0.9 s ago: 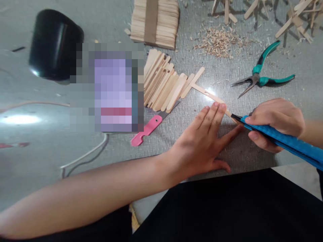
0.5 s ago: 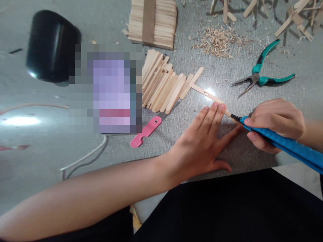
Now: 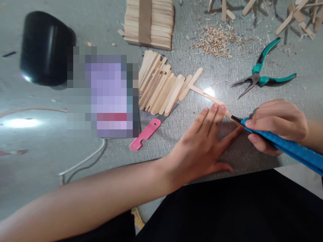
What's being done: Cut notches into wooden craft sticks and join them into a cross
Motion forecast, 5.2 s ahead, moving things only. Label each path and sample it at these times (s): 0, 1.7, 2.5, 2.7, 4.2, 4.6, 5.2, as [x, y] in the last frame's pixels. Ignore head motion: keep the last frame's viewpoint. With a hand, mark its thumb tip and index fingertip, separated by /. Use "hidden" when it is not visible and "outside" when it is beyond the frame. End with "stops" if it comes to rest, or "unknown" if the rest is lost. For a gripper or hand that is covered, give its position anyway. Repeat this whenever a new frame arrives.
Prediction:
blue utility knife: [285, 146] [285, 148] [279, 156] [277, 161] hidden [279, 160] [286, 138]
wooden craft stick: [227, 114] [229, 114] [227, 115] [226, 116] [229, 120] [231, 119] [228, 114]
left hand: [229, 169]/[245, 122] [230, 166]/[247, 121] [230, 167]/[240, 123] [229, 167]/[238, 122] [229, 173]/[241, 125] [229, 172]/[243, 126] [226, 163]/[239, 128]
right hand: [250, 132]/[248, 137] [256, 135]/[260, 137] [244, 135]/[248, 144] [242, 138]/[253, 148] unknown

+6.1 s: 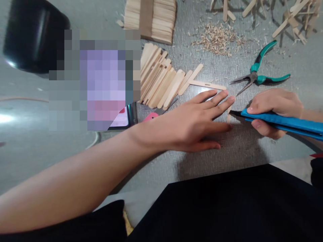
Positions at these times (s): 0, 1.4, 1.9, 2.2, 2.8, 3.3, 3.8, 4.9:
blue utility knife: [283, 122] [284, 125] [284, 122] [282, 120] [293, 125] [287, 127] [301, 117] [307, 117]
left hand: [215, 141]/[227, 128] [216, 135]/[224, 130] [217, 132]/[224, 131] [218, 130]/[222, 131] [215, 130]/[229, 129] [217, 130]/[231, 129] [219, 130]/[231, 129] [221, 126]/[230, 128]
right hand: [253, 118]/[248, 121] [250, 123]/[244, 125] [250, 121]/[252, 128] [248, 120]/[260, 124] [251, 124]/[251, 119] [248, 130]/[245, 121] unknown

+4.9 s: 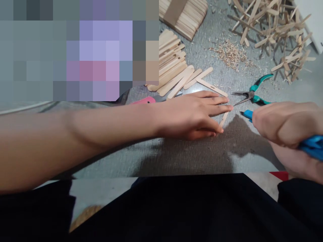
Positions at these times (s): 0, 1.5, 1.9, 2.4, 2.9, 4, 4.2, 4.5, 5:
blue utility knife: [288, 133] [240, 123] stops
green-handled needle-nose pliers: [253, 95] [255, 98] [254, 97] [255, 101] [254, 99] [249, 103] [249, 105] [248, 108] [248, 107]
wooden craft stick: [226, 116] [229, 92] [232, 93] [235, 93] [236, 94] [234, 98] [235, 97] [236, 99] [235, 100]
left hand: [211, 130]/[219, 134] [220, 78]/[206, 88] [228, 82]/[210, 90] [229, 79]/[213, 89] [229, 81]/[212, 90] [234, 95]/[210, 96] [234, 92]/[211, 96] [226, 92]/[211, 99] [227, 91]/[212, 101]

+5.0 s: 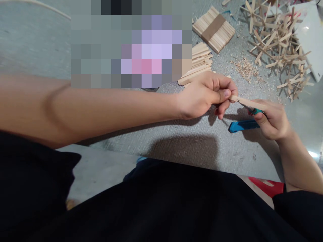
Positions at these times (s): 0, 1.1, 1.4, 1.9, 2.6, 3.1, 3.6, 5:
green-handled needle-nose pliers: [256, 111] [260, 105] [290, 90] [258, 103] [258, 105] [251, 116] [252, 114] [255, 109]
wooden craft stick: [247, 102] [257, 90] [251, 77] [252, 77] [253, 86] [233, 114] [228, 118] [239, 109]
left hand: [242, 94]/[228, 100] [254, 95]/[231, 100] [254, 89]/[229, 94] [249, 90]/[229, 93] [256, 112]/[236, 104] [261, 101]/[232, 102] [260, 97]/[224, 101] [254, 85]/[227, 89]
right hand: [252, 117]/[243, 112] [251, 116]/[248, 106] [276, 99]/[274, 91] [248, 112]/[251, 96] [248, 116]/[250, 98] [245, 127]/[238, 114] [248, 127]/[240, 110] [249, 119]/[241, 107]

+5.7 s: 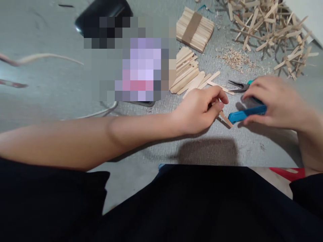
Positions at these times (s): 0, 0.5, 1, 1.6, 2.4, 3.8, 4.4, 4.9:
blue utility knife: [247, 114] [287, 105] [273, 136] [262, 120] [261, 131] [260, 157] [253, 153] [253, 152]
wooden craft stick: [223, 116] [224, 128] [223, 128] [220, 120] [219, 120] [221, 122] [219, 121] [219, 121]
left hand: [224, 107]/[223, 105] [222, 121]/[218, 122] [221, 123]/[214, 123] [217, 111]/[212, 113] [217, 112]/[211, 113] [216, 112]/[215, 114] [216, 111]/[212, 114] [216, 111]/[211, 115]
right hand: [237, 119]/[243, 103] [285, 127]/[263, 107] [236, 144]/[232, 128] [240, 124]/[240, 122] [234, 125]/[235, 126] [233, 142]/[240, 147] [228, 134]/[236, 142] [227, 134]/[235, 142]

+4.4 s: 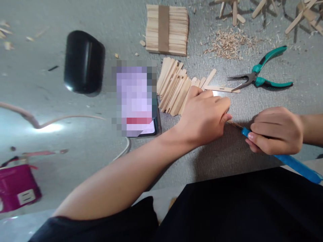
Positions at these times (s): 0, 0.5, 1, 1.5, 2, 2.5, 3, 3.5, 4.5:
blue utility knife: [283, 157] [282, 156] [281, 150] [285, 131] [289, 114] [291, 110] [280, 117] [279, 118] [283, 124]
wooden craft stick: [232, 122] [232, 122] [232, 122] [229, 111] [231, 107] [236, 111] [236, 112] [237, 114] [238, 113]
left hand: [226, 113]/[222, 117] [226, 112]/[221, 118] [225, 114]/[221, 118] [223, 108]/[219, 112] [224, 108]/[223, 107] [229, 113]/[224, 117] [230, 113]/[223, 117] [231, 114]/[223, 117] [234, 113]/[226, 116]
right hand: [246, 137]/[257, 143] [244, 137]/[256, 142] [245, 131]/[258, 142] [251, 129]/[256, 127] [259, 111]/[261, 98] [253, 109]/[254, 105] [245, 116]/[252, 114] [243, 117]/[251, 115] [245, 123]/[253, 118]

